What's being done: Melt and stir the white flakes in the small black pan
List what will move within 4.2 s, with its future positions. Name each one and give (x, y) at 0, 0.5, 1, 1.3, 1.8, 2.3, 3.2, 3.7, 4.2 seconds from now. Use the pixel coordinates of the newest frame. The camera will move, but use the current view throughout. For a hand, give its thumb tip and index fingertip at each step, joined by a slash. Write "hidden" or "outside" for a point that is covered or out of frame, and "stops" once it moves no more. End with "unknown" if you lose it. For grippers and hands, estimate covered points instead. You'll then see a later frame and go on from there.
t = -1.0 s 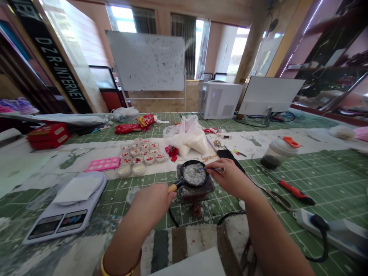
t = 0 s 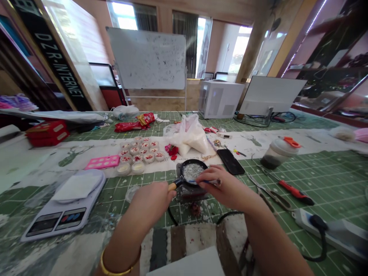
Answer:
thin blue stirring tool: (207, 182) (211, 170) (207, 172) (206, 172) (216, 166) (209, 170) (205, 175) (201, 171) (214, 169)
right hand: (204, 178)/(198, 178) (206, 175)/(200, 175) (210, 175)/(204, 176) (207, 175)/(202, 176) (214, 166)/(213, 167) (212, 170)/(207, 170) (209, 170)/(202, 171) (205, 169)/(199, 169) (216, 171)/(210, 171)

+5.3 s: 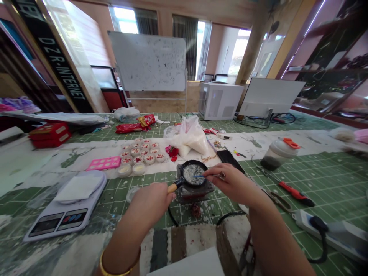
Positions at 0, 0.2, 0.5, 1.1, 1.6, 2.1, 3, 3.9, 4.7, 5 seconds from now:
thin blue stirring tool: (207, 176) (209, 166) (210, 167) (215, 167) (205, 179) (208, 168) (210, 170) (200, 179) (214, 183) (213, 184)
right hand: (210, 175)/(203, 174) (209, 171)/(203, 170) (207, 171)/(201, 169) (211, 172)/(205, 170) (211, 175)/(203, 174) (208, 171)/(202, 169) (209, 175)/(201, 172) (207, 177)/(198, 175) (218, 180)/(209, 178) (217, 181)/(208, 179)

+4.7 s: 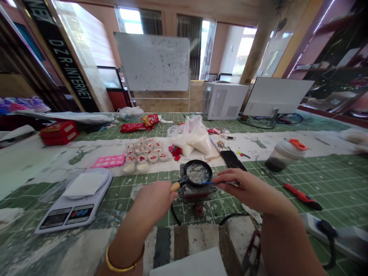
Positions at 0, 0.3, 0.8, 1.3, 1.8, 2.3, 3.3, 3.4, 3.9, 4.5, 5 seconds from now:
thin blue stirring tool: (217, 182) (217, 184) (210, 174) (210, 166) (211, 180) (217, 183) (214, 168) (208, 172) (208, 168) (221, 171) (221, 171)
right hand: (222, 180)/(213, 178) (221, 181)/(212, 179) (212, 176)/(204, 174) (209, 171)/(203, 168) (217, 177)/(208, 176) (221, 180)/(211, 179) (215, 173)/(207, 170) (212, 175)/(204, 173) (208, 174)/(201, 171) (221, 176)/(212, 175) (223, 177)/(215, 177)

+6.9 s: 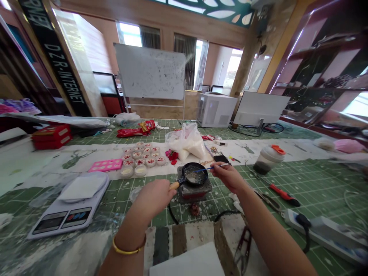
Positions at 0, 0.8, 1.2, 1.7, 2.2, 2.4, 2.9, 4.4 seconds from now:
small black pan with wooden handle: (194, 175) (194, 175) (195, 174) (195, 173) (195, 174) (195, 174) (196, 175) (153, 175)
thin blue stirring tool: (213, 167) (219, 170) (225, 180) (217, 191) stops
left hand: (175, 189)/(168, 196) (176, 189)/(167, 197) (175, 189)/(167, 197) (174, 189)/(167, 195) (175, 189)/(166, 196) (175, 189)/(167, 196) (182, 185)/(172, 195) (130, 195)/(125, 210)
right hand: (219, 165)/(215, 165) (225, 170)/(220, 169) (229, 184)/(225, 180) (298, 214)/(294, 215) (297, 212)/(295, 213) (298, 212)/(295, 215) (254, 201)/(256, 199) (231, 224)/(229, 223)

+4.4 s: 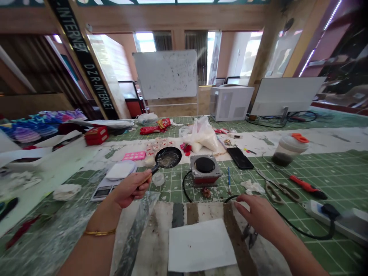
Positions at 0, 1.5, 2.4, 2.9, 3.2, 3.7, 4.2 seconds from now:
small black pan with wooden handle: (168, 158) (148, 172) (150, 166) (156, 172) stops
left hand: (152, 171)/(149, 182) (140, 186)/(135, 197) (139, 186)/(134, 193) (144, 195)/(139, 199) stops
right hand: (237, 202)/(237, 203) (225, 210)/(226, 205) (227, 213)/(227, 207) (228, 214)/(227, 206) (227, 211)/(225, 202) (223, 201)/(222, 195) (222, 197)/(220, 194)

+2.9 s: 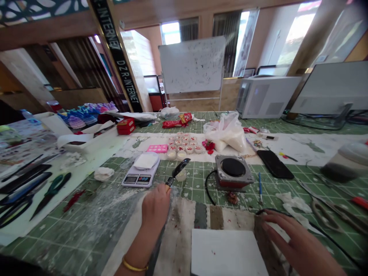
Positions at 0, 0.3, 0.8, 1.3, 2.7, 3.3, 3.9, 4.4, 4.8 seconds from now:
right hand: (265, 229)/(262, 218) (260, 224)/(258, 213) (257, 213)/(255, 205) (257, 208)/(254, 204) (259, 207)/(255, 203) (260, 207)/(256, 203) (285, 165)/(293, 153) (272, 162)/(278, 152) (289, 199)/(291, 195)

